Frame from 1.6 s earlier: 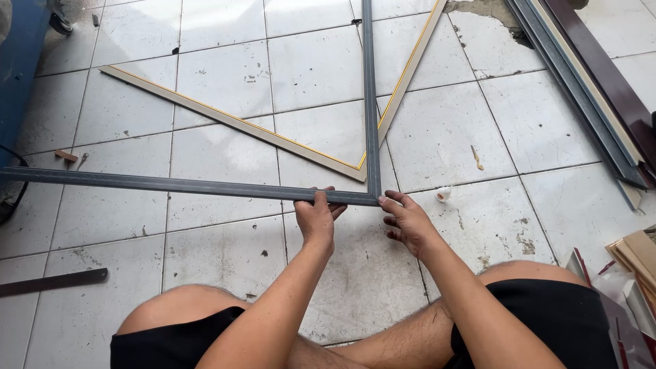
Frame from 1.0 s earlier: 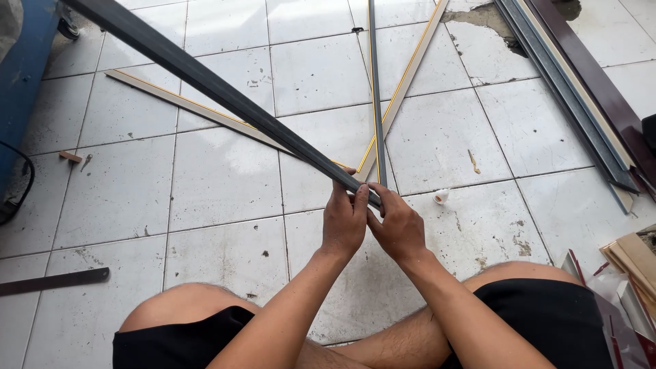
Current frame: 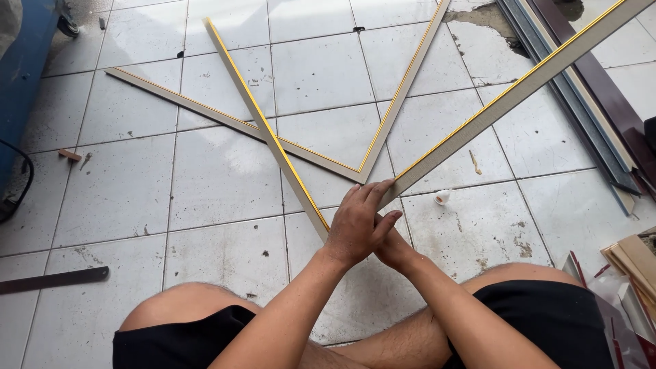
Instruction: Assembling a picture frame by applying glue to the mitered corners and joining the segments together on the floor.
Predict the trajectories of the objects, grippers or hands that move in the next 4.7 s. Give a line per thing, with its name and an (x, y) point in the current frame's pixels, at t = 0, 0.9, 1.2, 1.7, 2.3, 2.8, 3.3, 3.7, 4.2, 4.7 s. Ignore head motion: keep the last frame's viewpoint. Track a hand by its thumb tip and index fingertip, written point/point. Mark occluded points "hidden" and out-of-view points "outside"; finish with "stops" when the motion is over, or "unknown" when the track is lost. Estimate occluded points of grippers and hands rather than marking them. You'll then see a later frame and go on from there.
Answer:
L-shaped beige frame half with gold trim: (453, 142) (351, 191) (344, 195) (280, 229) stops
L-shaped beige frame half with gold trim: (232, 122) (232, 122) (232, 122) (232, 122) (232, 122) (252, 125) (315, 161) (331, 170) (290, 154) (313, 124)
left hand: (400, 213)/(393, 179) (274, 234)/(273, 225) (315, 220)/(316, 200) (293, 191)/(293, 187) (282, 169)/(284, 160) (259, 155)/(253, 161) (233, 143)/(222, 144) (263, 196)/(270, 188) (268, 174)/(256, 163) (281, 191)/(289, 177)
right hand: (358, 212)/(359, 215) (368, 204)/(369, 195) (361, 206)/(362, 195) (356, 212)/(353, 201) (319, 192)/(315, 181) (346, 158)/(338, 145) (436, 164)/(417, 155) (466, 145)/(438, 145) (323, 154)/(333, 158) (295, 151)/(314, 138)

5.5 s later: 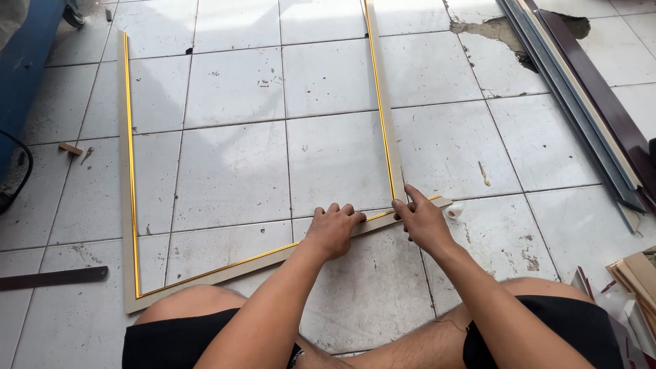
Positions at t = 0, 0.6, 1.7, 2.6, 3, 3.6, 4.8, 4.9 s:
L-shaped beige frame half with gold trim: (292, 252) (263, 225) (221, 216) (239, 209) stops
L-shaped beige frame half with gold trim: (378, 62) (387, 62) (398, 96) (386, 94) stops
left hand: (341, 234)/(360, 219) (303, 227)/(326, 218) (312, 234)/(316, 212) (373, 236)/(369, 223) stops
right hand: (395, 201)/(406, 189) (408, 201)/(410, 194) (395, 210)/(398, 211) (383, 213)/(390, 220) (383, 210)/(390, 219) stops

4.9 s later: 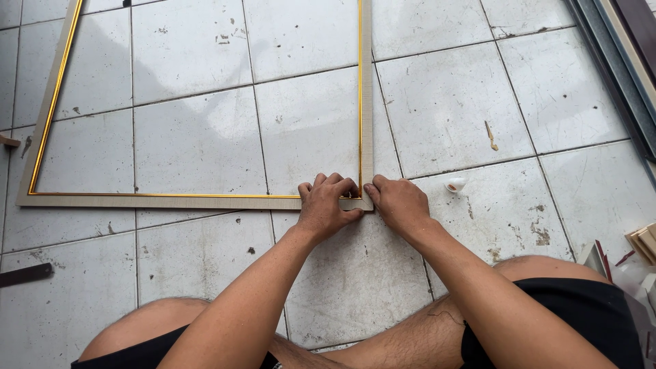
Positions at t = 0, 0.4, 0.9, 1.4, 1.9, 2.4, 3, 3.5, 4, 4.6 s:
small white glue bottle: (456, 184) (456, 184) (456, 184) (456, 184) (458, 183) (398, 218) (394, 220) stops
left hand: (363, 211)/(357, 197) (362, 213)/(367, 177) (361, 213)/(374, 191) stops
right hand: (371, 182)/(380, 195) (371, 186)/(378, 194) (371, 196)/(380, 210) (471, 197)/(475, 195) (447, 183)/(446, 172) (397, 229)/(401, 216) (394, 228)/(400, 222) stops

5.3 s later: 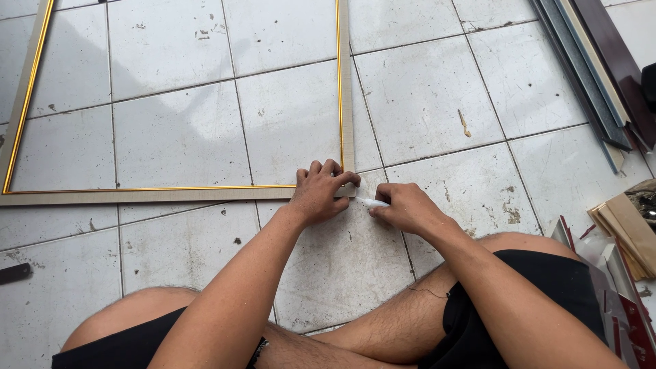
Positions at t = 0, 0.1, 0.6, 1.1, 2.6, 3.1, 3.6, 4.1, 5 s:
small white glue bottle: (375, 203) (375, 203) (406, 168) (417, 160) (417, 160) (417, 160) (413, 159) (375, 192) (367, 194)
left hand: (345, 199)/(356, 182) (344, 199)/(355, 182) (344, 199)/(354, 183) (344, 198)/(354, 182) (352, 197)/(354, 191) (353, 166)/(353, 174) (320, 190)/(312, 208) (318, 190)/(317, 178) (318, 192)/(321, 187)
right hand: (376, 212)/(379, 209) (376, 213)/(380, 210) (401, 180)/(404, 167) (419, 175)/(439, 158) (376, 192)/(381, 193) (429, 174)/(450, 161) (403, 156)/(404, 149) (367, 199)/(371, 188) (363, 199)/(366, 191)

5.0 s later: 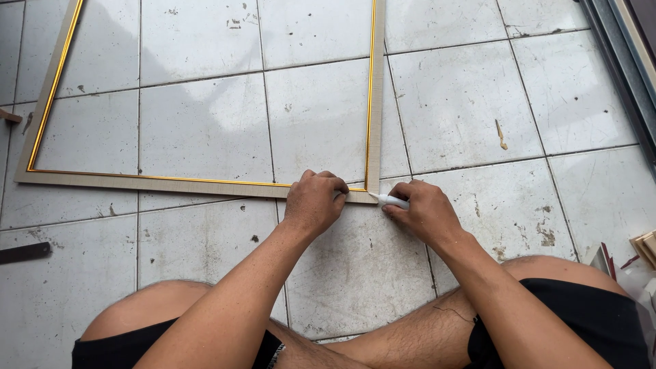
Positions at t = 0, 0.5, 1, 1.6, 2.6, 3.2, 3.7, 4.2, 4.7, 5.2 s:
small white glue bottle: (394, 202) (393, 201) (392, 200) (392, 200) (451, 160) stops
left hand: (342, 195)/(345, 191) (341, 196)/(345, 191) (338, 195)/(343, 180) (339, 195)/(343, 181) (328, 198)/(342, 188) (330, 196)/(340, 184) (329, 198)/(339, 186) (331, 199)/(340, 185) (336, 199)/(345, 185) (338, 171)/(335, 196)
right hand: (388, 207)/(392, 199) (387, 206)/(390, 200) (386, 206)/(391, 201) (386, 204)/(391, 199) (440, 163)/(449, 152) (396, 201)/(398, 173) (372, 186)/(394, 170) (373, 186)/(395, 169) (394, 174)/(402, 167) (398, 169)/(409, 169)

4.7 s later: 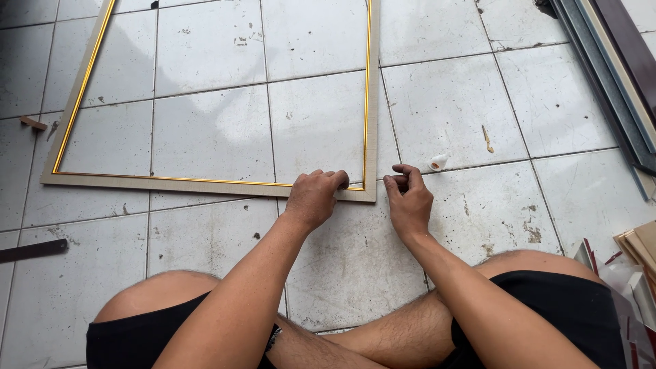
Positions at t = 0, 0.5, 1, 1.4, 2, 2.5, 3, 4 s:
L-shaped beige frame half with gold trim: (207, 187) (207, 188) (203, 187) (200, 177) (182, 130) (166, 110) (172, 89) outside
L-shaped beige frame half with gold trim: (373, 46) (373, 46) (374, 39) (378, 37) (401, 82) (383, 152) (376, 151) (172, 121)
small white glue bottle: (438, 162) (438, 162) (438, 162) (435, 160) (428, 158) (415, 146) (424, 139) (432, 129)
left hand: (334, 199)/(342, 186) (335, 172)/(333, 196) (312, 181)/(269, 198) (298, 184)/(253, 190) (254, 175)/(223, 167) (189, 163)/(161, 133) (340, 169)/(351, 151) (355, 137)/(315, 146)
right hand: (387, 175)/(396, 169) (391, 170)/(402, 171) (431, 178)/(475, 168) (425, 160)/(432, 157) (419, 159)/(423, 155) (406, 148)/(408, 149) (415, 142)/(419, 137) (420, 131)/(424, 127)

